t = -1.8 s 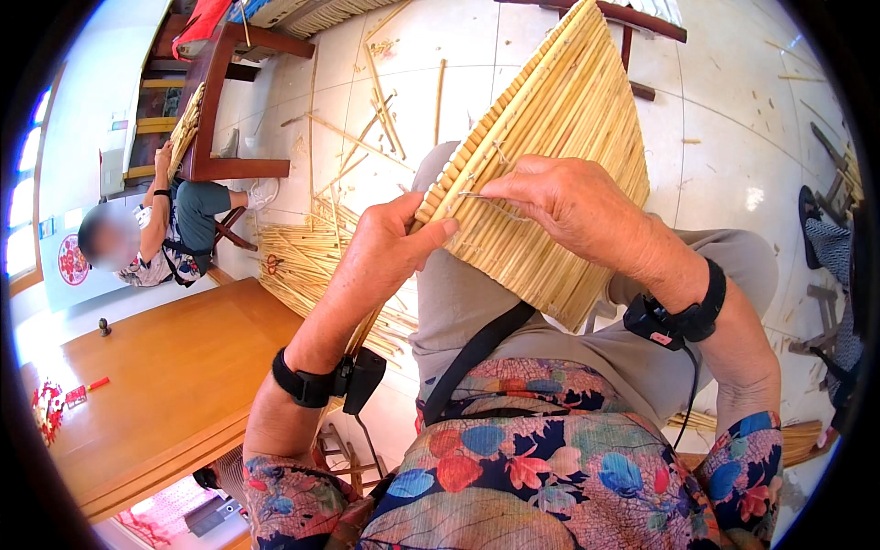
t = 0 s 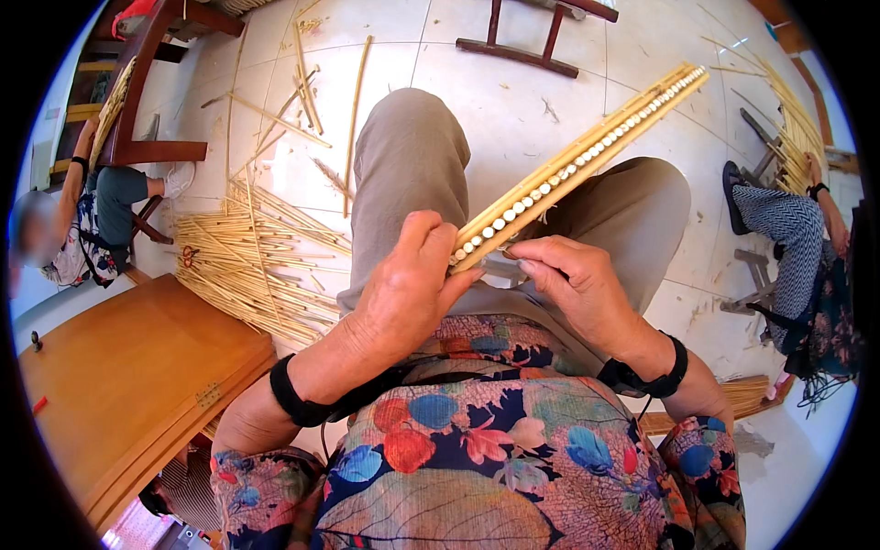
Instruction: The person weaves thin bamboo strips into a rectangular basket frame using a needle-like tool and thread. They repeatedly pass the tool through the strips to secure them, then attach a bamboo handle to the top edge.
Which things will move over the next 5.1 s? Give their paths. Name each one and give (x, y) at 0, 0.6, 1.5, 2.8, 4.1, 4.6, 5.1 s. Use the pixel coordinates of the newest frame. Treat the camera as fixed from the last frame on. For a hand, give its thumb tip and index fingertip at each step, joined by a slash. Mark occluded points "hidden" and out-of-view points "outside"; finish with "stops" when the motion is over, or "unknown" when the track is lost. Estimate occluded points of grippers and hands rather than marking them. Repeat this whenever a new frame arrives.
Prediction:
woven bamboo strip panel: (577, 165) (583, 184) (565, 190) (602, 165) (672, 66) (433, 71) (374, 151)
metal needle with thread: (503, 252) (526, 266) (528, 273) hidden hidden hidden hidden
left hand: (467, 276)/(459, 235) (472, 305)/(467, 248) (471, 312)/(461, 284) (511, 178)/(512, 139) (224, 104)/(315, 82) (233, 233)/(228, 153) (287, 308)/(254, 258)
right hand: (527, 271)/(517, 252) (549, 286)/(536, 272) (551, 283)/(538, 273) (605, 228)/(606, 202) unknown

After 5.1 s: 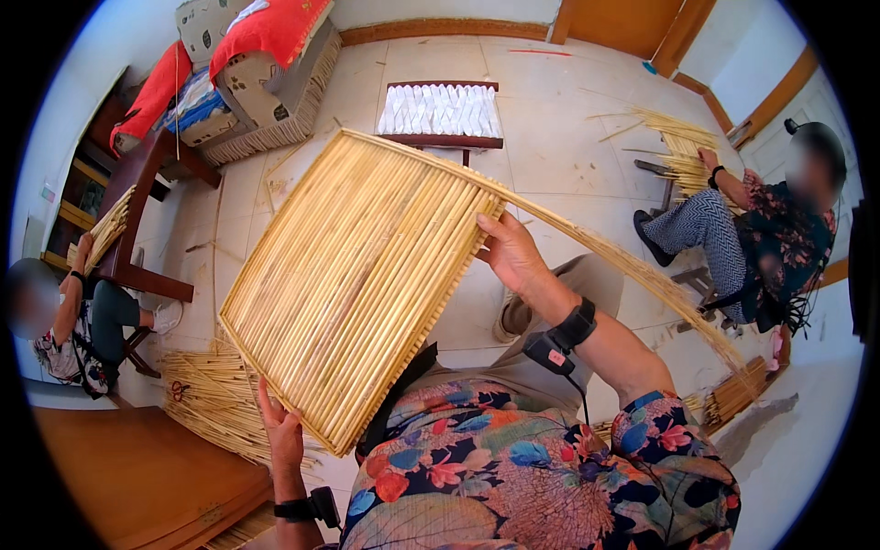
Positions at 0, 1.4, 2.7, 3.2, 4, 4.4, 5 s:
woven bamboo strip panel: (355, 282) (334, 154) (339, 221) (288, 183) (450, 265) (433, 246) (424, 241)
left hand: (296, 413)/(263, 375) (313, 358)/(310, 330) (320, 69)/(304, 60) unknown
right hand: (478, 216)/(474, 203) (474, 25)/(469, 21) (411, 95)/(429, 67) (528, 142)/(525, 78) (504, 150)/(505, 135) (486, 155)/(486, 140) (333, 140)/(318, 141)

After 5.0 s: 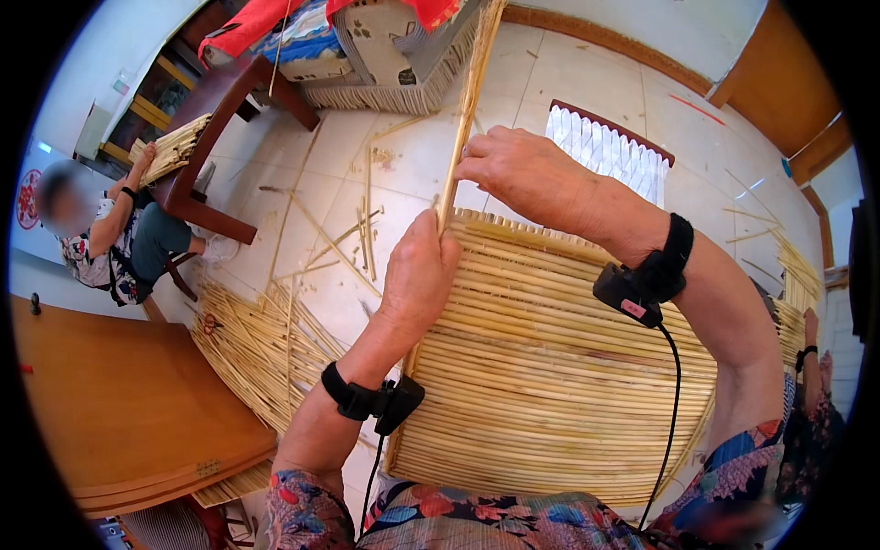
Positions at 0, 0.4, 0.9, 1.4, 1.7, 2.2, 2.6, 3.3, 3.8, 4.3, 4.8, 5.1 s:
right hand: (485, 184)/(464, 177) (484, 165)/(470, 158) (481, 156)/(466, 149) (481, 149)/(462, 139) (477, 142)/(462, 136) (496, 158)/(470, 149) (485, 159)/(463, 147) (478, 149)/(469, 147) (479, 152)/(468, 147) (474, 146)/(468, 147) (477, 154)/(470, 146) (484, 152)/(465, 147)

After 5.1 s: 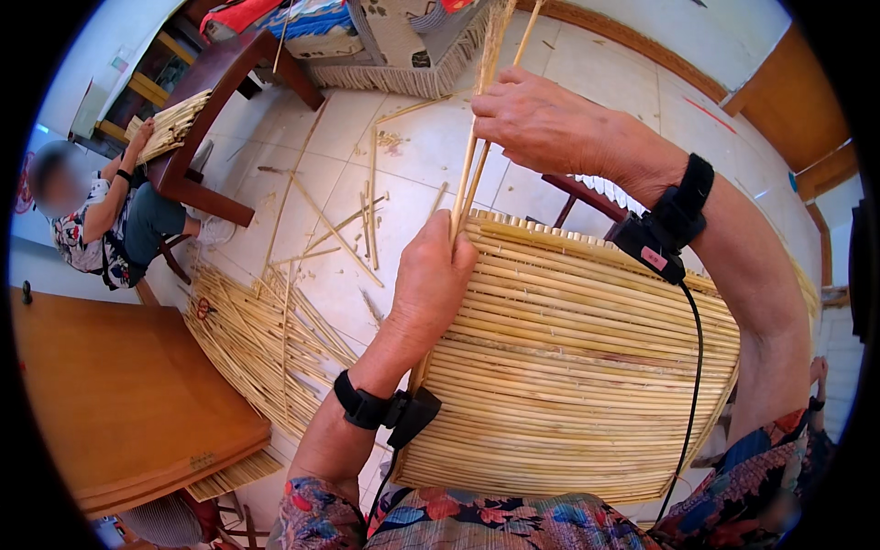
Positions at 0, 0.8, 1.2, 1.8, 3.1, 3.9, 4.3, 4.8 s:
woven bamboo strip panel: (564, 364) (538, 369) (531, 366) (526, 365) (547, 368) (716, 438) (578, 453) (549, 387)
left hand: (461, 235)/(454, 230) (464, 259)/(482, 227) (471, 263)/(491, 228) (470, 263)/(488, 230) (489, 262)/(478, 228) (456, 412)/(294, 240) (499, 265)/(476, 163) (452, 216)/(443, 169)
right hand: (513, 144)/(493, 137) (555, 141)/(522, 122) (562, 131)/(526, 109) (512, 226)/(491, 214) (587, 272)/(577, 231) unknown

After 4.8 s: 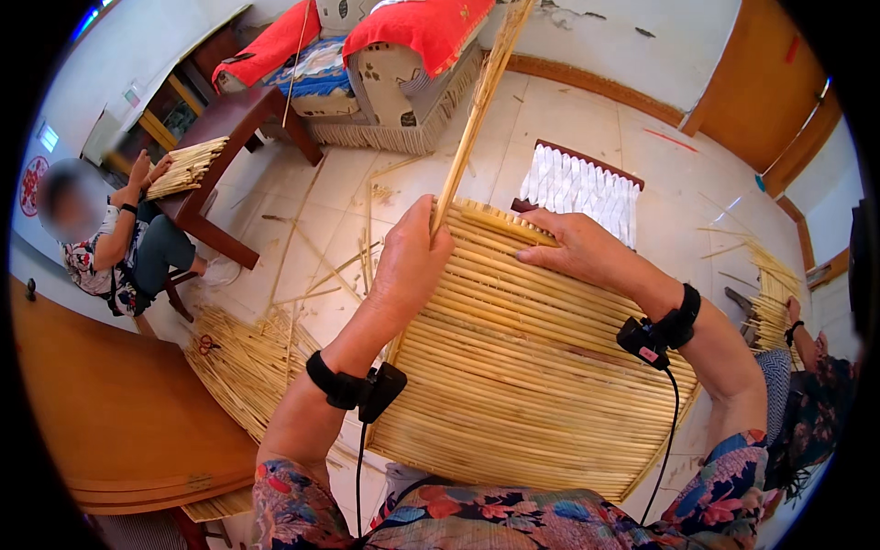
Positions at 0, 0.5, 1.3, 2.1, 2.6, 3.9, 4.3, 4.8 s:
woven bamboo strip panel: (529, 357) (525, 348) (521, 343) (519, 339) (510, 338) (538, 251) (554, 330) (561, 346)
left hand: (442, 228)/(434, 196) (434, 235)/(426, 228) (429, 238)/(422, 232) (423, 237)/(414, 236) (435, 238)/(423, 236) (601, 357)/(592, 269) (604, 400)/(619, 345) (646, 259)/(698, 201)
right hand: (521, 256)/(522, 226) (519, 261)/(518, 234) (476, 181)/(456, 173) (462, 171)/(447, 160) (466, 163)/(463, 156) (615, 197)/(651, 173) (633, 285)/(654, 279) (643, 329)/(662, 304)

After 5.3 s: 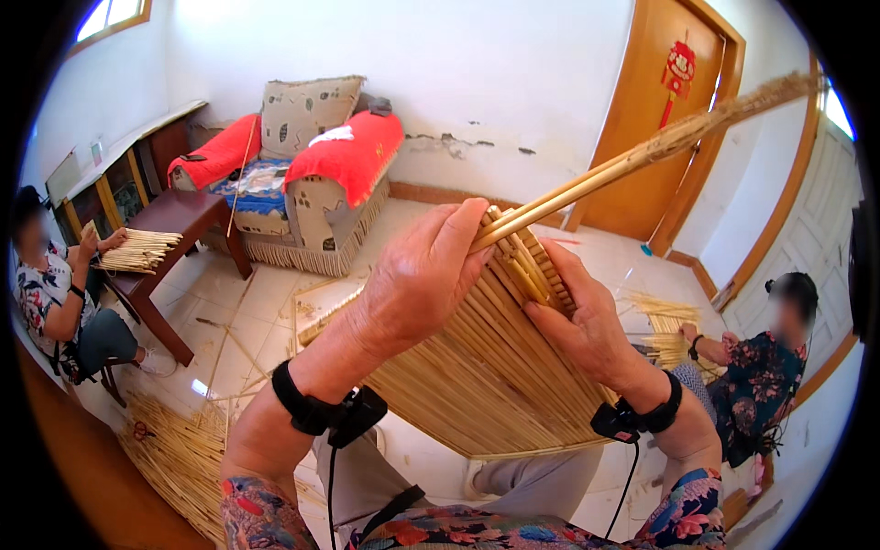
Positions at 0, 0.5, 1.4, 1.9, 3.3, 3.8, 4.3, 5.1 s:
woven bamboo strip panel: (467, 351) (453, 404) (458, 394) (457, 389) (449, 388) (449, 385) (451, 388) (453, 379)
left hand: (478, 250)/(482, 202) (451, 269)/(454, 221) (483, 267)/(485, 233) (472, 261)/(475, 232) (458, 256)/(461, 238) (458, 255)/(460, 237) (457, 259)/(462, 233) (452, 248)/(456, 219)
right hand: (529, 308)/(537, 242) (504, 342)/(511, 267) (534, 321)/(543, 260) (582, 237)/(571, 210) (571, 200)/(572, 189) (569, 203)/(569, 191) (567, 206)/(570, 199) (569, 259)/(575, 258)

